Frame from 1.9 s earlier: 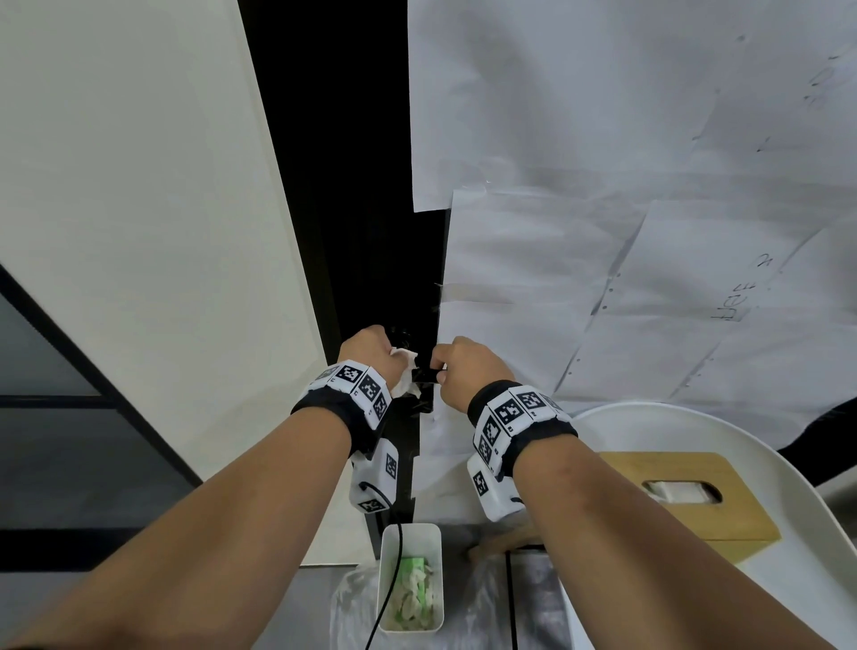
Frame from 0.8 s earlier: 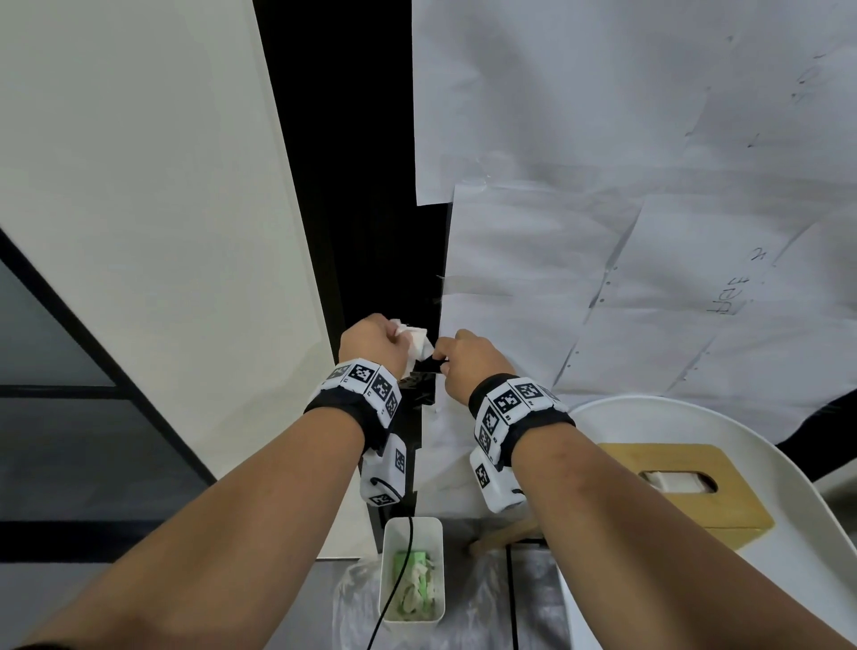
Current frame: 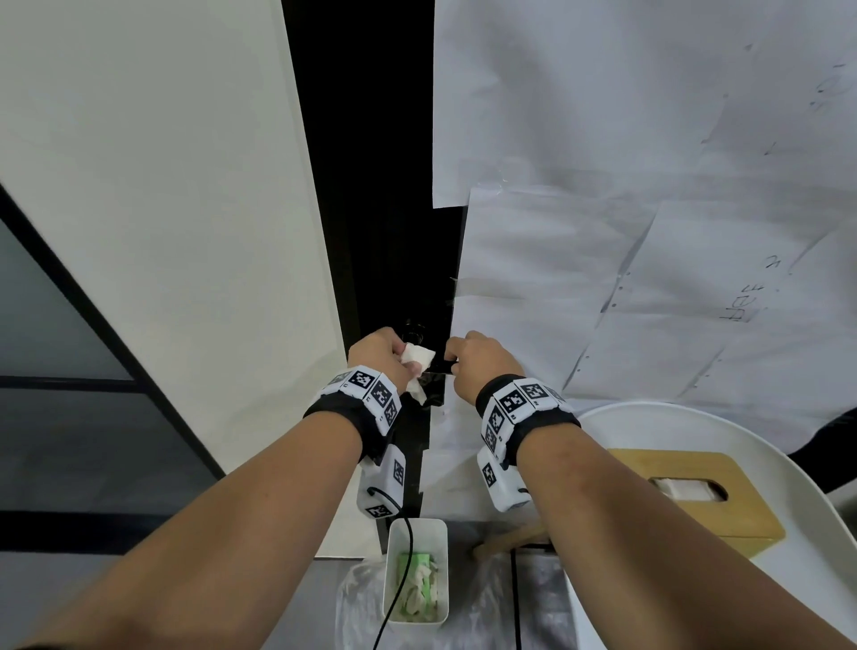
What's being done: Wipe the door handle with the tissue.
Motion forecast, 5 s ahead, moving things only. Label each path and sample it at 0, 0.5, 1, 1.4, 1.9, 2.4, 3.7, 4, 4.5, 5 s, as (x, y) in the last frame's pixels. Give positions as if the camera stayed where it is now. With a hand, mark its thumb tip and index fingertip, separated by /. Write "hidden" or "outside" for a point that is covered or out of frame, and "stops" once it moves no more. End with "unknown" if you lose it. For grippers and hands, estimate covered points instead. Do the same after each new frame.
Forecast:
crumpled white tissue: (419, 360) (419, 360) (423, 363) (415, 361) (417, 368) (444, 369) (483, 369) (472, 369) (428, 364) (410, 369)
left hand: (415, 358)/(399, 348) (393, 352)/(411, 345) (396, 344)/(406, 338) (400, 341)/(407, 336) (410, 334)/(409, 341) (412, 341)/(410, 343) (415, 341)/(405, 335) (413, 341)/(404, 336) (415, 342)/(406, 337) (401, 345)/(410, 342)
right hand: (463, 367)/(448, 358) (440, 344)/(440, 338) (458, 362)/(441, 352) (430, 370)/(428, 361) (430, 369)/(434, 358) (458, 371)/(455, 359) (509, 376)/(501, 372) (501, 381)/(490, 383) (446, 375)/(439, 359) (429, 375)/(422, 354)

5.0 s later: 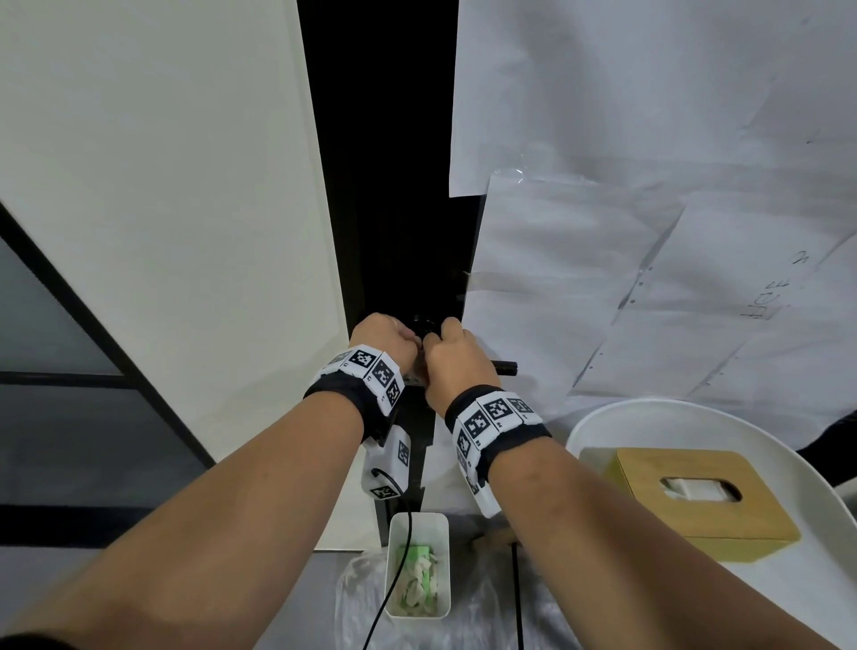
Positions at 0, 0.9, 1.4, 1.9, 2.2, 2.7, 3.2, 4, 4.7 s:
crumpled white tissue: (419, 367) (433, 360) (445, 363) (483, 366) (499, 368) (478, 396) (469, 349) (475, 367) (430, 366)
left hand: (409, 341)/(418, 338) (420, 345)/(413, 337) (423, 337)/(415, 337) (421, 335)/(414, 338) (421, 336)/(413, 338) (420, 337)/(413, 334) (419, 342)/(424, 339) (469, 361)/(472, 364) (418, 343)/(406, 367)
right hand: (439, 373)/(431, 351) (448, 373)/(443, 358) (455, 369)/(466, 363) (504, 369)/(511, 373) (506, 375)/(516, 383) (485, 367)/(507, 388) (496, 375)/(484, 362) (505, 372)/(495, 363) (495, 366)/(493, 365)

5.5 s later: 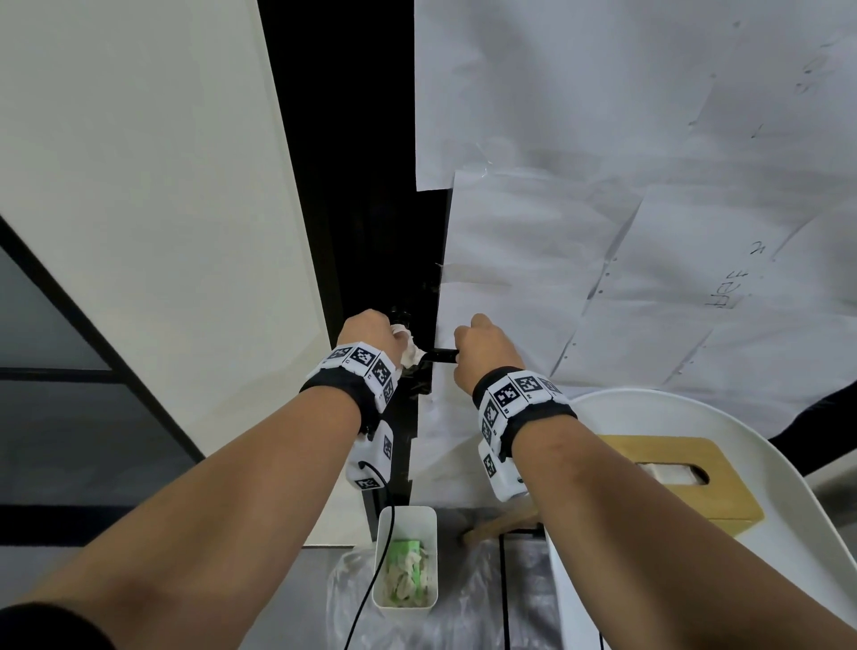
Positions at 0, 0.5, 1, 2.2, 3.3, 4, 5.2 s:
crumpled white tissue: (408, 347) (411, 342) (409, 348) (420, 336) (422, 362) (443, 361) (482, 351)
left hand: (398, 329)/(385, 348) (403, 322)/(389, 339) (399, 328)/(385, 356) (407, 346)/(416, 324) (395, 339)/(402, 332) (404, 343)/(400, 330) (403, 341)/(401, 330)
right hand: (473, 357)/(466, 353) (472, 357)/(466, 354) (474, 357)/(466, 354) (471, 356)/(467, 354) (444, 358)/(445, 353) (478, 361)/(471, 362) (493, 367)/(493, 360)

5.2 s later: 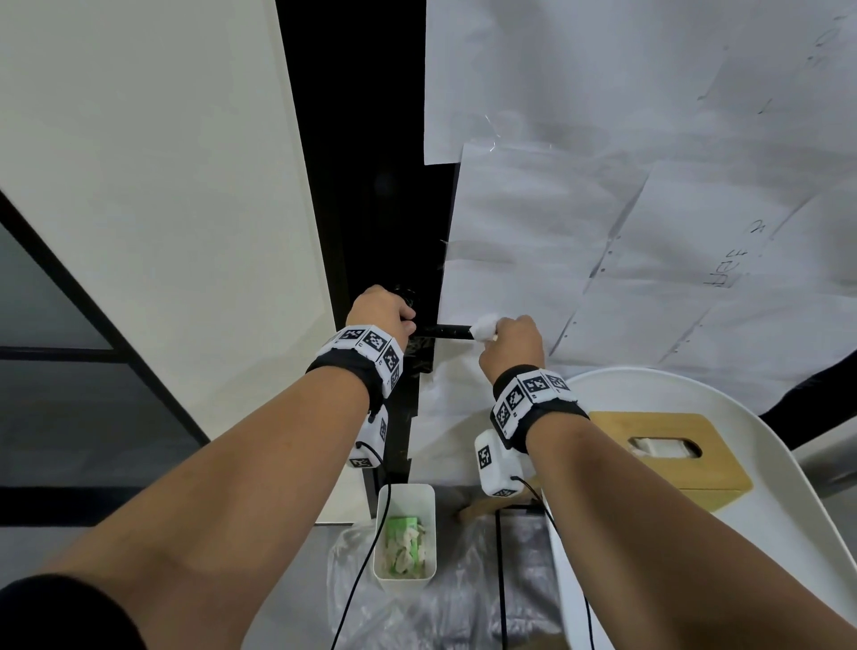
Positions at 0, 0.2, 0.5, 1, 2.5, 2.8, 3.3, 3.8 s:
crumpled white tissue: (485, 328) (484, 325) (464, 321) (472, 331) (403, 325) (405, 328) stops
left hand: (406, 318)/(403, 308) (406, 316)/(403, 307) (405, 328)/(429, 302) (464, 323)/(464, 313) (392, 311)/(402, 334) (389, 318)/(402, 333) (406, 330)/(422, 337) (409, 319)/(396, 343)
right hand: (495, 344)/(495, 337) (498, 335)/(492, 316) (480, 334)/(475, 319) (503, 325)/(486, 310) (471, 337)/(469, 332) stops

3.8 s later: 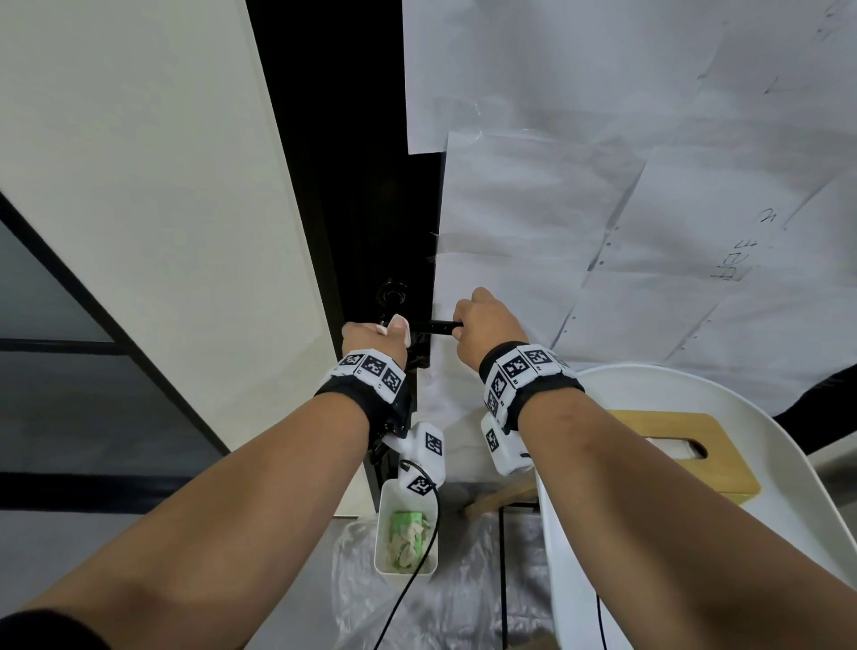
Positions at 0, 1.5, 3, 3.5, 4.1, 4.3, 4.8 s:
crumpled white tissue: (399, 328) (409, 325) (414, 319) (430, 320) (451, 326) (422, 320) (438, 320)
left hand: (400, 313)/(389, 337) (392, 305)/(395, 300) stops
right hand: (459, 327)/(462, 323) (446, 316)/(443, 306) (432, 331)/(432, 332) (451, 328)/(449, 331) (475, 338)/(467, 333) (446, 330)/(442, 330) (469, 336)/(452, 320)

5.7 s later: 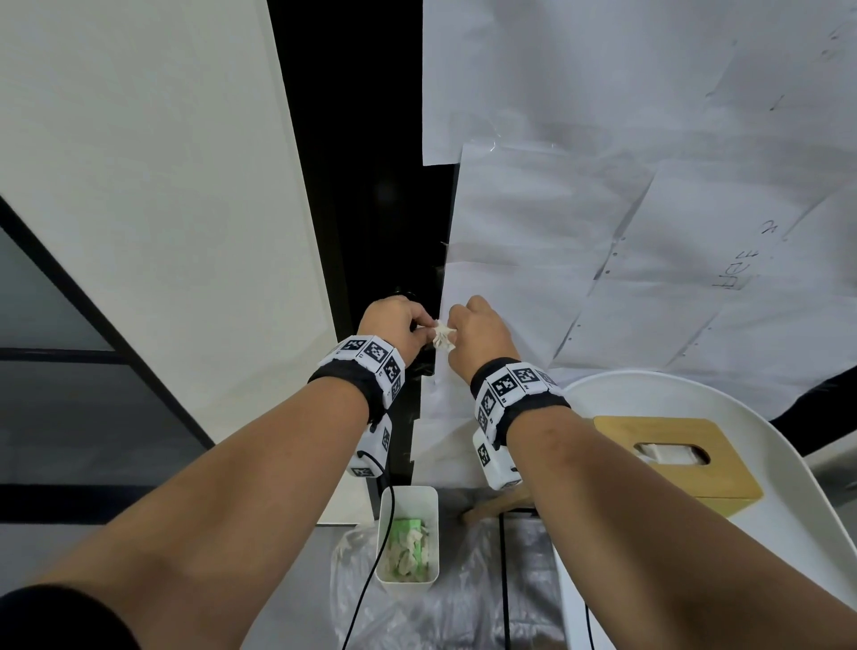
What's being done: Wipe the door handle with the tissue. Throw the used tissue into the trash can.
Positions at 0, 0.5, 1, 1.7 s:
crumpled white tissue: (443, 336) (447, 345) (439, 417) (418, 518)
left hand: (433, 322)/(433, 319) (428, 342)/(435, 346) (426, 412)/(428, 407) (401, 508)/(411, 506)
right hand: (461, 340)/(455, 331) (469, 349)/(463, 344) (458, 420)/(450, 406) (435, 523)/(424, 511)

